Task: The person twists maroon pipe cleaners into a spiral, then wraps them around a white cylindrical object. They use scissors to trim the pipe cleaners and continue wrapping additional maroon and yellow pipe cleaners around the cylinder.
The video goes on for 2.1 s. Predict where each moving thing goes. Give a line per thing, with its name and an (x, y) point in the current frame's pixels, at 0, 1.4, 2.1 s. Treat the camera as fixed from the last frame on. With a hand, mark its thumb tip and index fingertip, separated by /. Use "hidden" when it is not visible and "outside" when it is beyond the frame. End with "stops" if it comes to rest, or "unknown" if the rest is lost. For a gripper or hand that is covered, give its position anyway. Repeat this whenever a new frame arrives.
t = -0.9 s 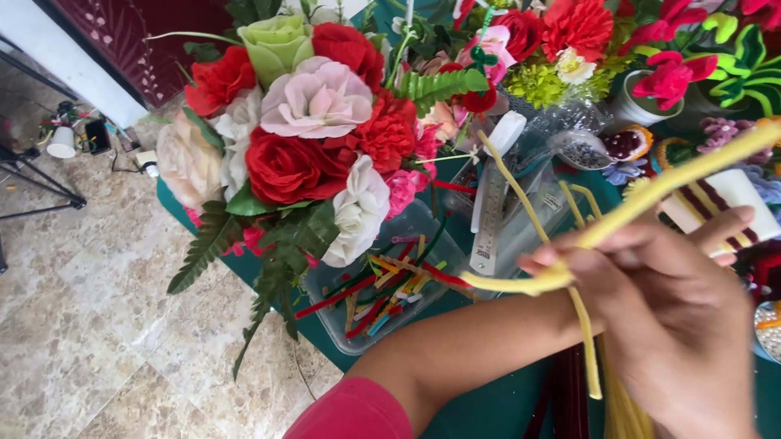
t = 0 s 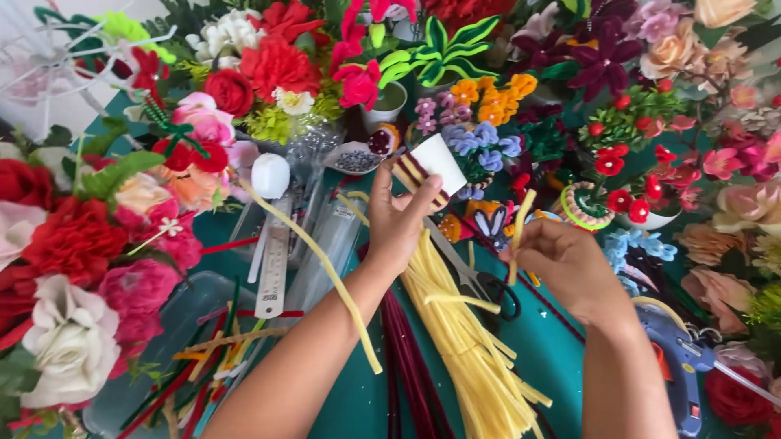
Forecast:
white cylinder with maroon and yellow stripes: (430, 171) (475, 199) (470, 201)
short yellow pipe cleaner: (517, 234) (485, 212) (485, 233)
left hand: (441, 179)/(418, 160) (491, 221)/(471, 182) (482, 215)/(465, 185)
right hand: (520, 258)/(506, 248) (500, 228)/(496, 208) (506, 224)/(508, 213)

